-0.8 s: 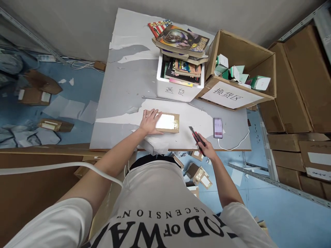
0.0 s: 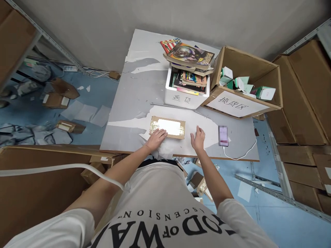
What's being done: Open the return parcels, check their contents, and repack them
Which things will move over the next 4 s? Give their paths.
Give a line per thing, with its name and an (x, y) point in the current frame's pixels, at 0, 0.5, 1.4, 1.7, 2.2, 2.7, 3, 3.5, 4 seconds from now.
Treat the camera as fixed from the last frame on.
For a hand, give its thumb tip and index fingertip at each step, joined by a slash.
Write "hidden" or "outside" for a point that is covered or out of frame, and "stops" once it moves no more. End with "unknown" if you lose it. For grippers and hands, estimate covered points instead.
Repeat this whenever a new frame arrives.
left hand: (163, 138)/(168, 135) (161, 138)/(168, 135) (155, 138)/(157, 121) (154, 134)/(156, 119) (152, 129)/(158, 123) (164, 134)/(164, 130) (163, 134)/(157, 120) (159, 134)/(151, 117) (164, 135)/(162, 126)
right hand: (191, 135)/(196, 128) (176, 125)/(172, 120) (170, 138)/(168, 129) (173, 134)/(170, 132) (177, 139)/(171, 137) (177, 129)/(176, 126) (178, 134)/(185, 121) (181, 132)/(186, 121) (180, 133)/(178, 127)

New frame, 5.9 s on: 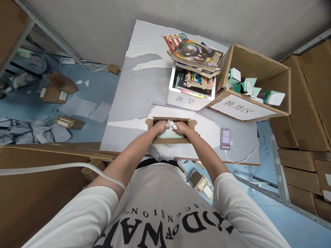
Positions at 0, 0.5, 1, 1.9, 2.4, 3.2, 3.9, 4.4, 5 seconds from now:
crumpled white packing paper: (171, 125) (172, 129) (173, 128) (122, 133) (127, 137) (128, 142) stops
light blue printed plastic packet: hidden hidden hidden hidden hidden hidden (163, 119) (122, 128) (118, 128)
green and white product carton: (170, 135) (170, 135) (170, 135) (170, 135) (170, 135) (170, 135) (170, 135) (164, 128) (173, 126)
left hand: (169, 129)/(168, 127) (168, 126)/(170, 122) (167, 127)/(170, 126) (118, 132)/(117, 130) (124, 134)/(119, 125) (163, 142)/(162, 137) (155, 120)/(154, 114) (116, 129)/(114, 127) (159, 142)/(161, 139)
right hand: (173, 131)/(171, 127) (175, 131)/(171, 124) (179, 129)/(175, 124) (126, 136)/(124, 132) (124, 140)/(140, 122) (164, 127)/(164, 122) (176, 113)/(173, 112) (164, 128)/(159, 123) (164, 132)/(161, 122)

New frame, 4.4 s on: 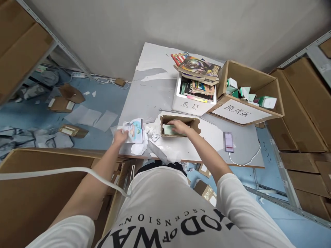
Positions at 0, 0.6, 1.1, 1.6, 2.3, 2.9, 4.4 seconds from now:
small brown cardboard parcel box: (179, 127) (179, 126) (177, 128) (179, 116) stops
green and white product carton: (172, 130) (179, 128) (176, 122) (181, 130) (186, 141) (187, 139) (184, 139)
left hand: (127, 131)/(125, 130) (169, 142)/(170, 139) (165, 135)/(168, 137) (168, 126)/(173, 122) (183, 136)/(186, 138) (185, 141)/(185, 133) (184, 146)/(183, 133)
right hand: (172, 130)/(167, 125) (171, 134)/(168, 125) (180, 131)/(179, 117) unknown

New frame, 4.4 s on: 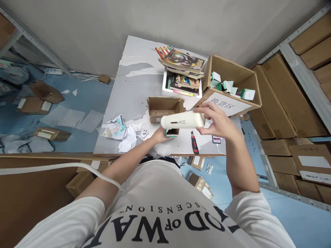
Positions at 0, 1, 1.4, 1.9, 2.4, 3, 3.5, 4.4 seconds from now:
cream thermos bottle: (183, 121) (174, 121) (181, 131) (183, 128) (186, 129) (184, 128) (184, 132) (195, 121)
left hand: (172, 139)/(171, 127) (178, 139)/(172, 122) (180, 150)/(175, 130) (179, 145)/(174, 136) (174, 138)/(185, 141) (186, 148)/(175, 135) (181, 150)/(180, 140) (172, 141)/(170, 133)
right hand: (197, 128)/(192, 113) (183, 127)/(185, 119) (187, 113)/(185, 110) (197, 111)/(190, 106) (197, 109)/(192, 108) (193, 121)/(191, 109) unknown

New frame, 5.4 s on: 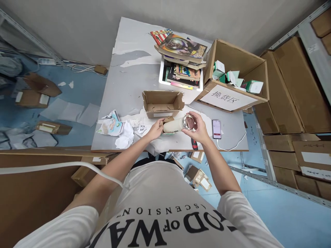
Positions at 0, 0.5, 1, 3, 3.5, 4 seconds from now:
green and white product carton: (168, 127) (169, 131) (169, 129) (240, 71) (235, 74) (241, 81)
cream thermos bottle: (178, 125) (169, 129) hidden hidden hidden hidden
left hand: (164, 126)/(165, 119) (165, 124)/(167, 120) (165, 128)/(165, 122) (153, 137)/(151, 137) (154, 139)/(153, 139) (151, 119)/(147, 110)
right hand: (183, 130)/(188, 114) (170, 133)/(163, 127) (176, 130)/(175, 122) (234, 71)/(242, 70) (240, 68)/(238, 70) (175, 117)/(176, 109)

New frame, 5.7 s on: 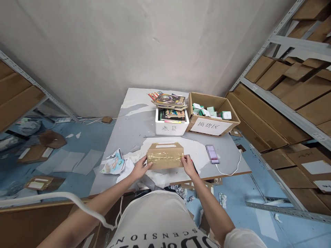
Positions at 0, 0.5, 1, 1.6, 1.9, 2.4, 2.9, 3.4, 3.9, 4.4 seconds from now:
small brown cardboard parcel box: (165, 156) (165, 156) (167, 159) (168, 159) (166, 160) (166, 159) (169, 159) (172, 156) (172, 158) (172, 159)
red and black utility knife: (192, 159) (192, 159) (192, 159) (193, 152) (167, 154) (168, 155) (191, 158) (194, 163) (193, 163) (192, 164)
left hand: (152, 163)/(152, 155) (157, 159)/(152, 153) unknown
right hand: (182, 158)/(181, 159) (180, 154)/(180, 158) (182, 157)/(183, 161) (192, 160)/(192, 154) (172, 159)/(165, 153) (173, 158)/(164, 156) (204, 160)/(193, 157) (195, 165)/(195, 159) (193, 166)/(193, 160) (194, 168)/(193, 161)

